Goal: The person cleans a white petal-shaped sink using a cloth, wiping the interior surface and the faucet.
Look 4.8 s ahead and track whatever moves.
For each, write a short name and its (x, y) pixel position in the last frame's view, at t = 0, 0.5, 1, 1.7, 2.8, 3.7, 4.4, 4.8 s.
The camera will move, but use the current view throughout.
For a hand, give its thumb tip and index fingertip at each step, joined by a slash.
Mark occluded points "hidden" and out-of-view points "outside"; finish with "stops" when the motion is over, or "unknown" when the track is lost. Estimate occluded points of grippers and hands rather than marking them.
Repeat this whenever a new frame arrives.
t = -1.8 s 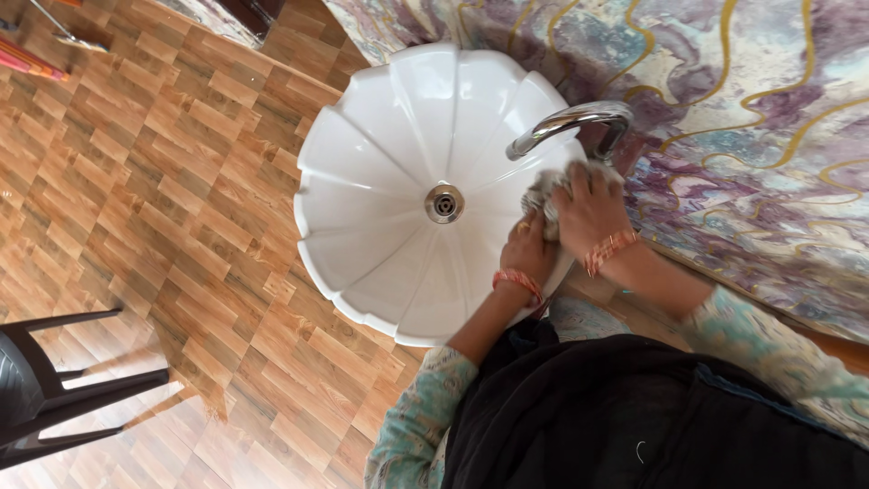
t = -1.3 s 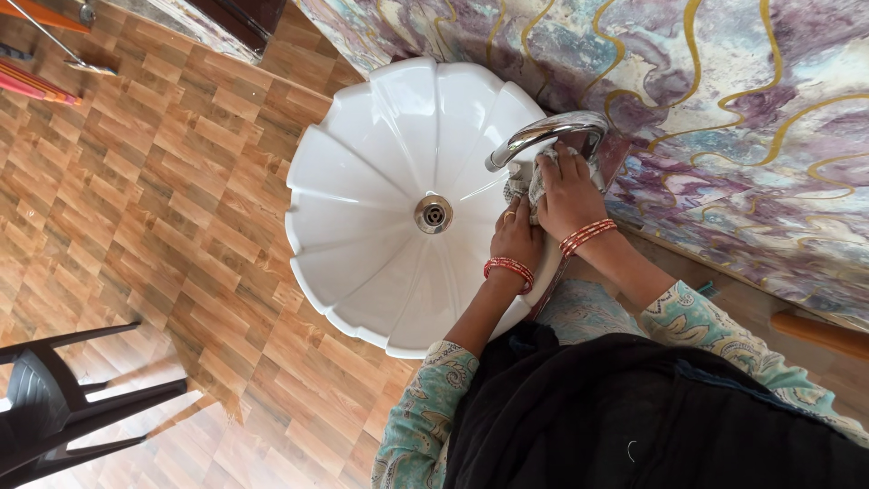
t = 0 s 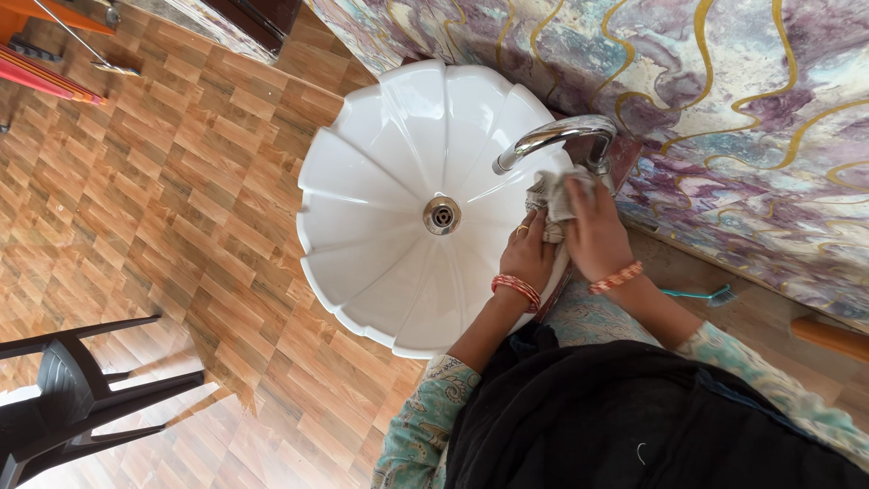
grey cleaning cloth: (557, 197) (553, 140) (505, 145) (527, 152) (506, 147) (551, 130) (570, 124) (500, 118)
left hand: (551, 240)/(540, 210) (535, 175)/(531, 126) (512, 184)/(490, 153) (517, 179)/(512, 145) (511, 167)/(494, 138) (534, 152)/(534, 116) (555, 118)/(559, 89) (502, 148)/(486, 111)
right hand: (575, 220)/(572, 181) (584, 164)/(569, 112) (512, 173)/(507, 150) (545, 166)/(541, 139) (525, 157)/(508, 124) (569, 160)/(569, 107) (569, 143)/(583, 92) (514, 122)/(513, 98)

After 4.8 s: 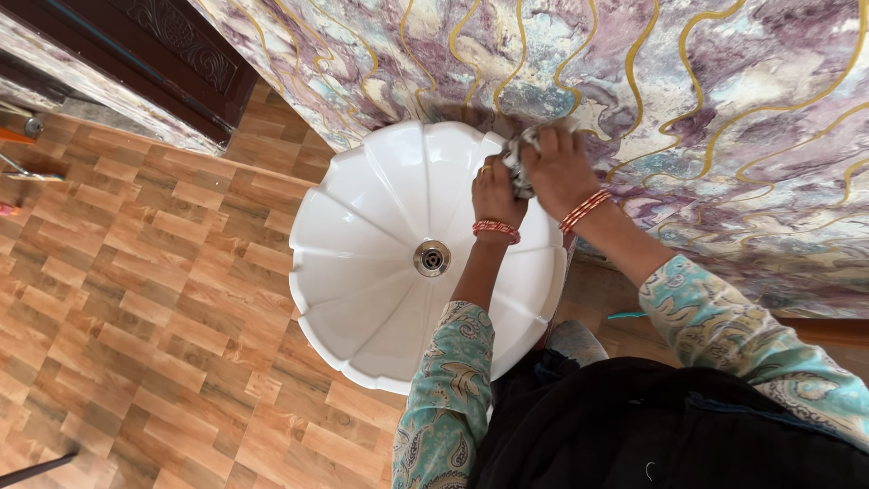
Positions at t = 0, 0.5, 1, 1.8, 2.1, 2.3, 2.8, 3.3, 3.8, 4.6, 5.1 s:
grey cleaning cloth: (519, 160) (555, 149) (538, 171) (575, 197) (571, 192) (583, 198) (588, 220) (598, 206) (611, 204) (593, 211) (557, 211)
left hand: (519, 187)/(504, 156) (541, 155)/(540, 132) (541, 172)/(547, 157) (580, 206)/(579, 197) (592, 207)/(586, 198) (597, 202)/(588, 192) (613, 239)/(613, 223) (592, 227)/(583, 178) (595, 211)/(586, 181) (576, 228)/(574, 196) (546, 230)/(537, 200)
right hand: (533, 163)/(531, 142) (559, 170)/(557, 130) (547, 210)/(549, 185) (601, 207)/(608, 180) (593, 223)/(600, 196) (591, 219)/(599, 191) (620, 220)/(629, 190) (601, 230)/(604, 182) (624, 220)/(610, 191) (599, 227)/(596, 193) (576, 219)/(554, 188)

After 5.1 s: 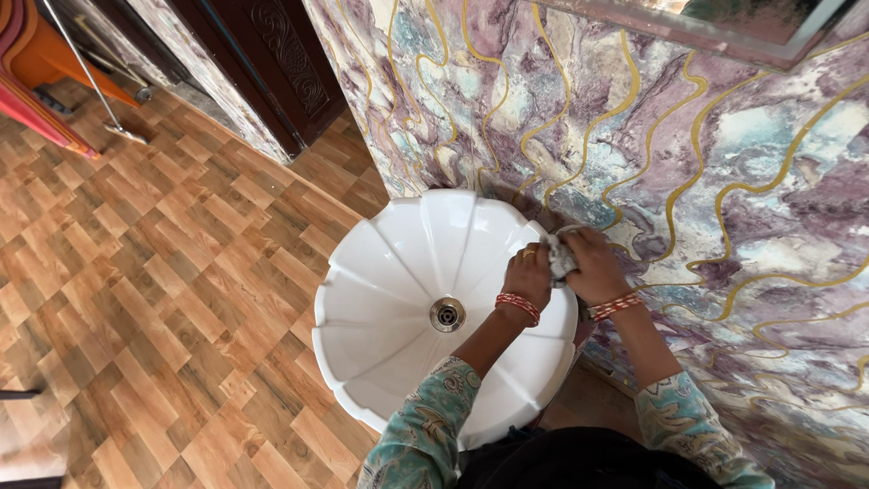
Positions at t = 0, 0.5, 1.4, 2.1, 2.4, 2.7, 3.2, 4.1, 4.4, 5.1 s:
grey cleaning cloth: (559, 258) (581, 272) (551, 255) (568, 263) (573, 257) (576, 248) (551, 232) (569, 246) (540, 246) (458, 364)
left hand: (545, 273)/(545, 245) (587, 274)/(593, 258) (550, 272)/(542, 243) (582, 265)/(584, 249) (597, 275)/(599, 262) (558, 255)/(568, 227) (538, 247)/(536, 219) (603, 266)/(608, 244) (526, 271)/(525, 231) (441, 399)/(442, 358)
right hand: (574, 268)/(563, 236) (586, 291)/(587, 268) (565, 260)/(562, 234) (587, 273)/(595, 250) (580, 272)/(594, 245) (583, 261)/(586, 235) (560, 243)/(555, 221) (588, 261)/(598, 235) (561, 258)/(549, 225) (460, 396)/(472, 388)

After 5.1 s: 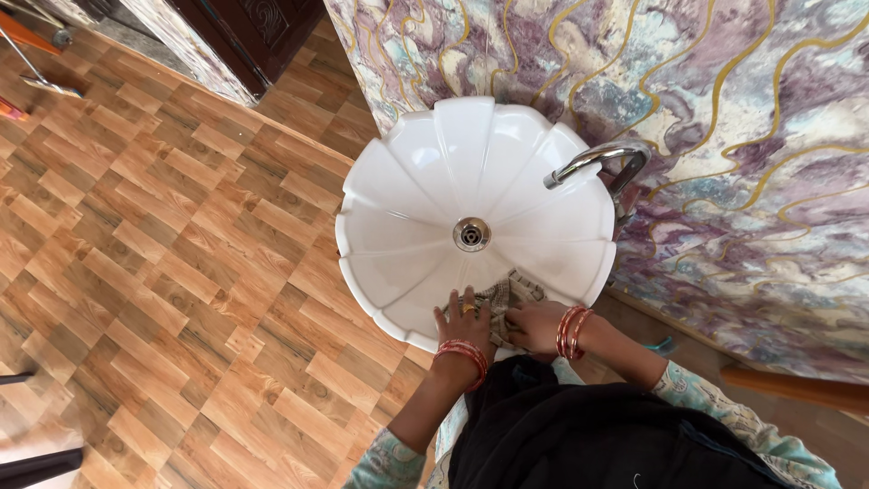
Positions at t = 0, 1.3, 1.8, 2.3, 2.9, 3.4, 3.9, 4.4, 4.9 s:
grey cleaning cloth: (504, 304) (495, 251) (491, 285) (487, 278) (454, 249) (476, 279) (463, 244) (454, 268) (418, 279)
left hand: (489, 343)/(484, 301) (490, 270)/(473, 230) (490, 305)/(485, 282) (477, 292)/(480, 272) (434, 255)/(437, 233) (457, 279)/(465, 265) (442, 252)/(450, 234) (437, 260)/(442, 254) (399, 266)/(411, 264)
right hand: (513, 336)/(521, 328) (507, 245)/(508, 228) (520, 299)/(496, 268) (505, 283)/(492, 265) (474, 262)/(458, 239) (496, 277)/(482, 263) (479, 256)/(474, 237) (468, 279)/(463, 259) (433, 288)/(438, 285)

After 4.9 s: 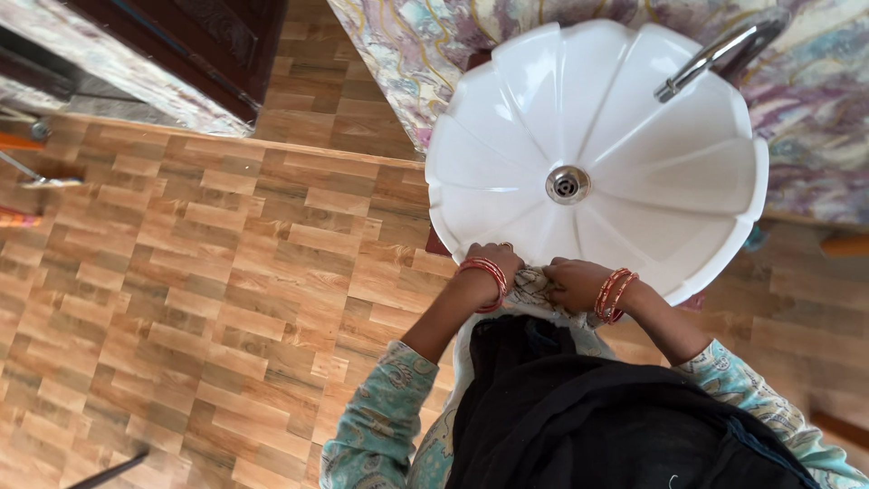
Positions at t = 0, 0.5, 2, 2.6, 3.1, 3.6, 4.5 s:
grey cleaning cloth: (532, 285) (542, 230) (558, 197) (568, 174) (519, 210) (441, 245) (545, 196)
left hand: (507, 277)/(516, 270) (516, 233)/(526, 224) (542, 191)/(543, 190) (550, 175)/(553, 173) (484, 211)/(502, 197) (417, 229)/(443, 232) (517, 202)/(525, 195)
right hand: (554, 290)/(555, 285) (557, 246)/(558, 225) (569, 213)/(573, 193) (573, 196)/(580, 182) (518, 230)/(526, 209) (444, 262)/(453, 255) (543, 215)/(546, 198)

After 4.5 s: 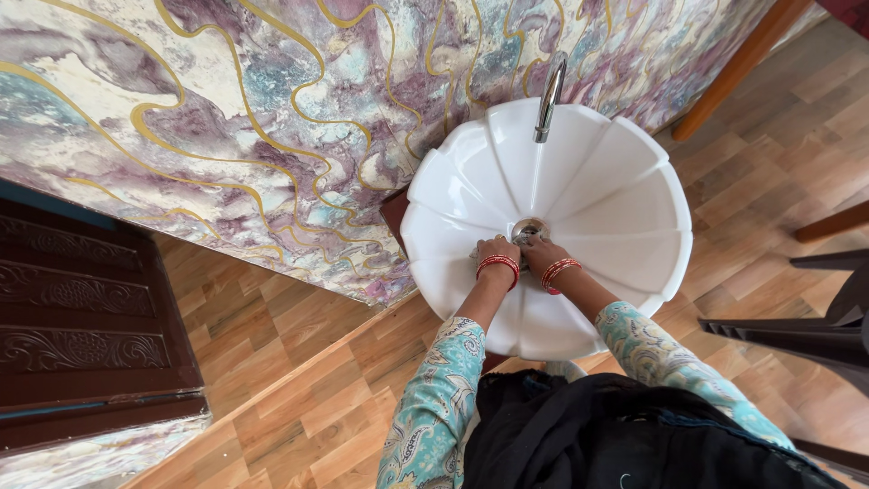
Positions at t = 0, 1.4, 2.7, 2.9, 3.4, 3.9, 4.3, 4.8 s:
grey cleaning cloth: (520, 250) (541, 315) (539, 329) (541, 343) (532, 284) (526, 263) (530, 323) (530, 312)
left hand: (507, 268)/(507, 260) (511, 324)/(514, 314) (502, 332)/(513, 324) (503, 342)/(515, 336) (512, 291)/(513, 288) (509, 277)/(508, 274) (500, 328)/(510, 317) (505, 315)/(508, 310)
right hand: (530, 264)/(521, 252) (560, 319)/(552, 314) (566, 340)/(548, 325) (568, 351)/(559, 346) (543, 287)/(540, 281) (544, 273)/(536, 263) (554, 330)/(546, 321) (551, 319)/(542, 312)

